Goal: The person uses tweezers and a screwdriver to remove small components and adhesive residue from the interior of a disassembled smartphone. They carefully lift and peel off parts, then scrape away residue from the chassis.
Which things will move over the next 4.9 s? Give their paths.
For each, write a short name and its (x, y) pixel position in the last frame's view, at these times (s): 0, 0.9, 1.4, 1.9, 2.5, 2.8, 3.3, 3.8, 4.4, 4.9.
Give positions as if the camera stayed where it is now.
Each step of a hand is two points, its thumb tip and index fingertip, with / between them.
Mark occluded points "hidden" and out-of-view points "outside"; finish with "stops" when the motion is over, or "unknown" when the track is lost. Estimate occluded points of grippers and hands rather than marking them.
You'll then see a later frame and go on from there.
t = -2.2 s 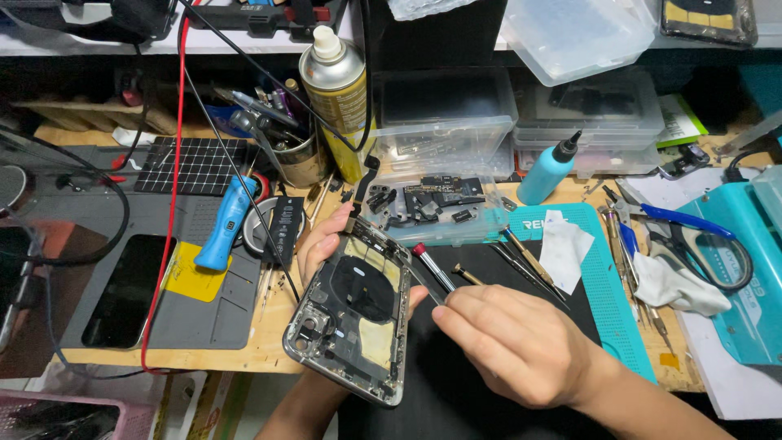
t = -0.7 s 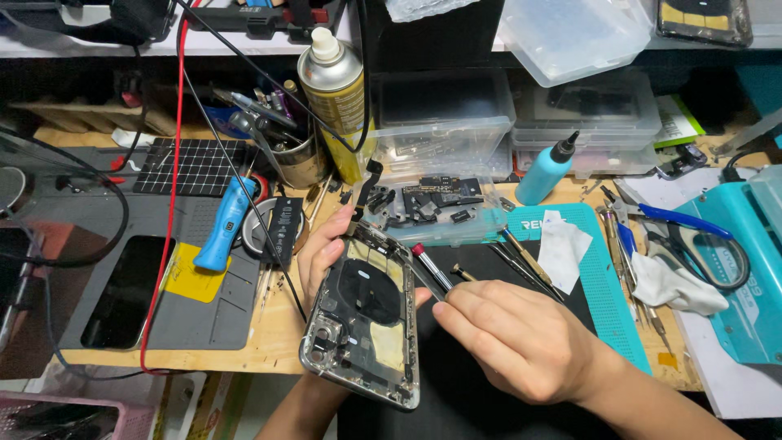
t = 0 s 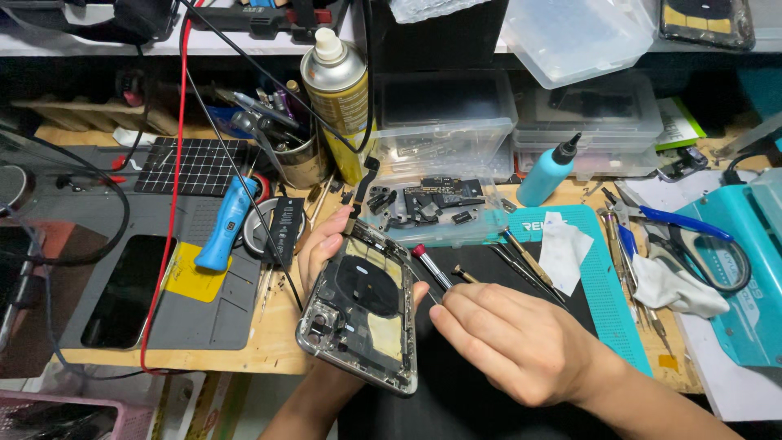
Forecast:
open smartphone chassis: (362, 308) (365, 259) (409, 215) (468, 266) (466, 282) (464, 280) (461, 276) (458, 274) (402, 193) (435, 193)
flat metal pry tool: (430, 295) (458, 293) (595, 260) (489, 257) (467, 282) (462, 273) (458, 277) (454, 271) (450, 360) (419, 352)
left hand: (430, 286)/(335, 233) (428, 266)/(371, 205) (365, 233)/(441, 220) (421, 235)/(491, 278) (435, 240)/(486, 302) (435, 242)/(483, 303) (433, 243)/(481, 291) (434, 242)/(476, 299) (361, 220)/(431, 203) (394, 234)/(448, 214)
right hand: (464, 350)/(444, 306) (450, 288)/(440, 272) (586, 275)/(577, 247) (522, 256)/(506, 241) (486, 275)/(472, 270) (484, 264)/(469, 258) (481, 271)/(468, 264) (478, 264)/(464, 257) (441, 308)/(435, 277) (435, 294)/(419, 274)

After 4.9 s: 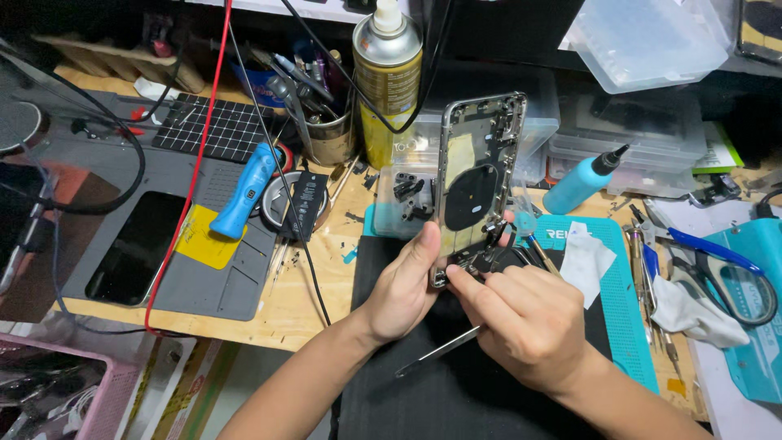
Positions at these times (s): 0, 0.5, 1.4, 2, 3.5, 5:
open smartphone chassis: (477, 189) (475, 187) (434, 178) (377, 237) (388, 290) (393, 273)
flat metal pry tool: (442, 350) (449, 364) (492, 368) (530, 200) (550, 282) (599, 327)
left hand: (429, 226)/(486, 213) (422, 215)/(497, 208) (400, 225)/(462, 189) (436, 277)/(402, 185) (467, 268)/(400, 210) (449, 334)/(462, 219)
right hand: (463, 292)/(452, 270) (476, 302)/(459, 285) (495, 292)/(502, 288) (524, 214)/(527, 204) (542, 289)/(546, 267) (562, 331)/(569, 327)

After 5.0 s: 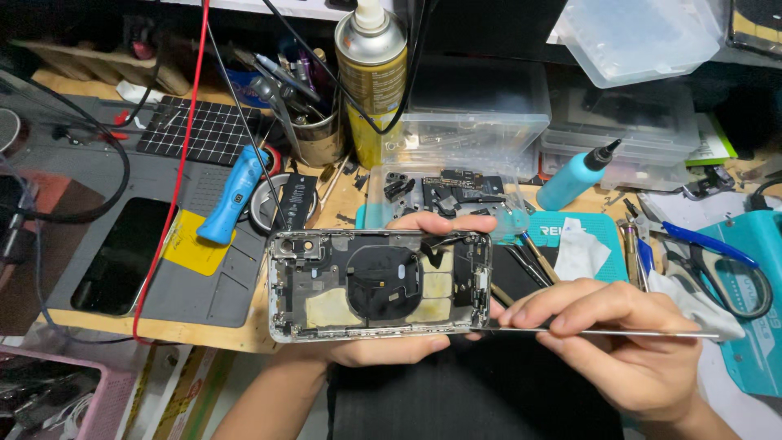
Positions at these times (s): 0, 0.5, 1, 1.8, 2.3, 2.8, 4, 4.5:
open smartphone chassis: (379, 284) (380, 278) (375, 279) (388, 316) (391, 324) (412, 335) (390, 327) (394, 328)
flat metal pry tool: (593, 331) (516, 343) (523, 340) (581, 317) (595, 330) (582, 342) stops
left hand: (438, 344)/(449, 225) (440, 338)/(448, 212) (440, 331)/(437, 204) (470, 318)/(433, 231) (475, 316)/(433, 234) (489, 297)/(441, 244) (479, 318)/(420, 238) (479, 318)/(426, 238)
right hand: (555, 335)/(562, 332) (541, 372)/(552, 361) (552, 392)/(556, 357) (540, 305)/(554, 289) (547, 311)/(554, 303) (531, 311)/(547, 303) (526, 309)/(548, 309) (528, 308)/(552, 307)

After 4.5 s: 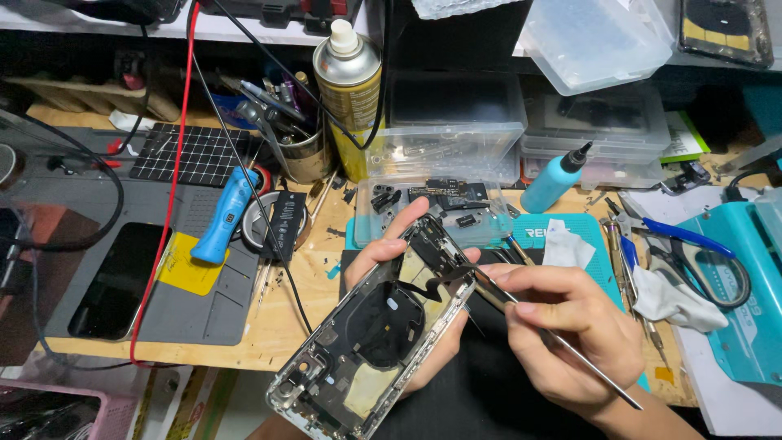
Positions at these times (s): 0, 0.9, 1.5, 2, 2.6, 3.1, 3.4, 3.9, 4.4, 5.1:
open smartphone chassis: (379, 332) (385, 336) (388, 340) (392, 342) (386, 325) (386, 325) (380, 315) (371, 300) (374, 313) (393, 327)
flat metal pry tool: (555, 339) (554, 326) (553, 324) (563, 332) (553, 277) (552, 265) (553, 277) (553, 310) (514, 349) (491, 349)
left hand: (461, 319)/(404, 244) (450, 313)/(408, 224) (467, 316)/(412, 250) (474, 317)/(416, 264) (457, 305)/(412, 241) (461, 314)/(416, 245) (456, 313)/(411, 234) (448, 301)/(403, 215) (454, 301)/(389, 226) (469, 290)/(396, 238)
right hand: (507, 307)/(527, 304) (504, 288)/(524, 297) (506, 297)/(520, 302) (513, 299)/(537, 314) (505, 265)/(521, 273) (516, 258)/(527, 264) (512, 269)/(521, 271) (500, 297)/(511, 286) (473, 321)/(482, 309) (460, 306)/(474, 296)

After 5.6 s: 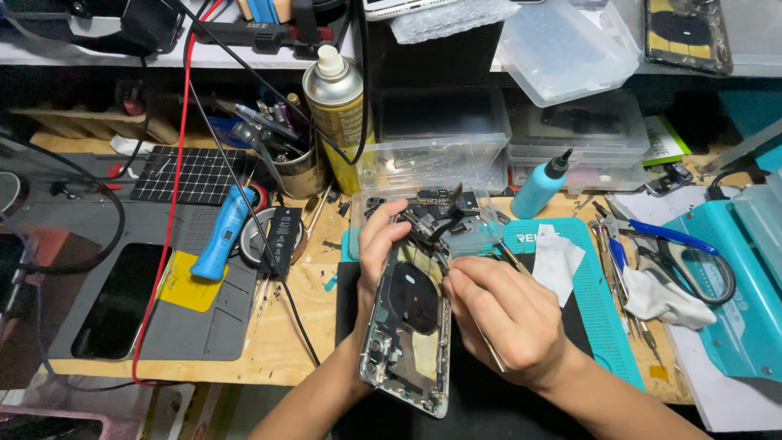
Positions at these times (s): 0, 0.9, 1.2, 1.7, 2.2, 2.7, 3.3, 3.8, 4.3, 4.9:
open smartphone chassis: (408, 318) (366, 291) (357, 281) (376, 319) (365, 322) (384, 312) (366, 298) (365, 309) (365, 326) (360, 323)
flat metal pry tool: (474, 315) (533, 313) (541, 272) (533, 297) (524, 248) (520, 240) (523, 223) (535, 268) (528, 280) (536, 282)
left hand: (451, 272)/(399, 229) (440, 278)/(381, 202) (434, 285)/(398, 201) (446, 298)/(408, 234) (434, 306)/(399, 244) (442, 282)/(402, 225) (441, 294)/(402, 220) (439, 299)/(387, 226) (440, 301)/(377, 245) (440, 306)/(376, 239)
right hand: (449, 283)/(457, 272) (493, 290)/(490, 274) (508, 268)/(500, 250) (493, 278)/(494, 266) (492, 253)/(482, 246) (486, 245)/(480, 238) (500, 229)/(492, 229) (493, 264)/(491, 253) (477, 266)/(480, 258) (486, 271)/(485, 260)

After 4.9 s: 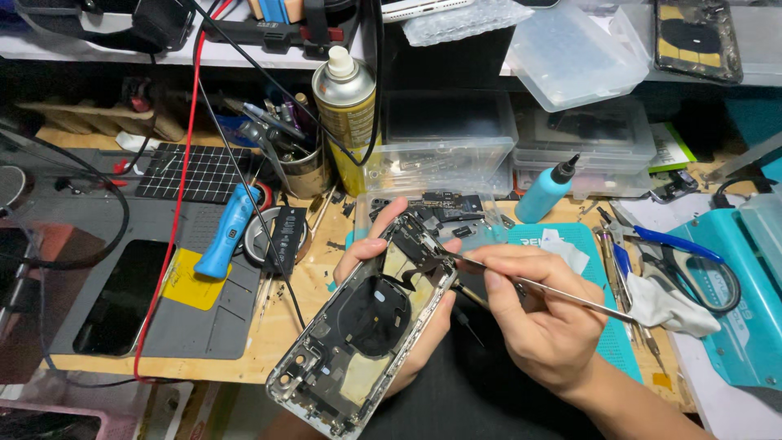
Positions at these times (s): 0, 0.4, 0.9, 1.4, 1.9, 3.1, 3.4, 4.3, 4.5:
open smartphone chassis: (365, 325) (368, 328) (369, 331) (383, 331) (372, 324) (369, 335) (364, 328) (359, 328) (356, 329)
flat metal pry tool: (542, 287) (543, 281) (545, 306) (526, 243) (520, 234) (545, 255) (538, 246) (550, 297) (532, 330)
left hand: (446, 310)/(383, 240) (448, 308)/(389, 246) (451, 311)/(388, 249) (455, 293)/(395, 245) (455, 307)/(396, 237) (454, 318)/(397, 246) (453, 322)/(400, 235) (446, 315)/(383, 241) (446, 315)/(381, 245)
right hand: (493, 275)/(491, 264) (497, 274)/(495, 261) (496, 282)/(499, 271) (499, 245)/(490, 241) (504, 237)/(497, 237) (511, 260)/(502, 254) (511, 253)/(501, 245) (501, 282)/(500, 274) (488, 296)/(494, 286)

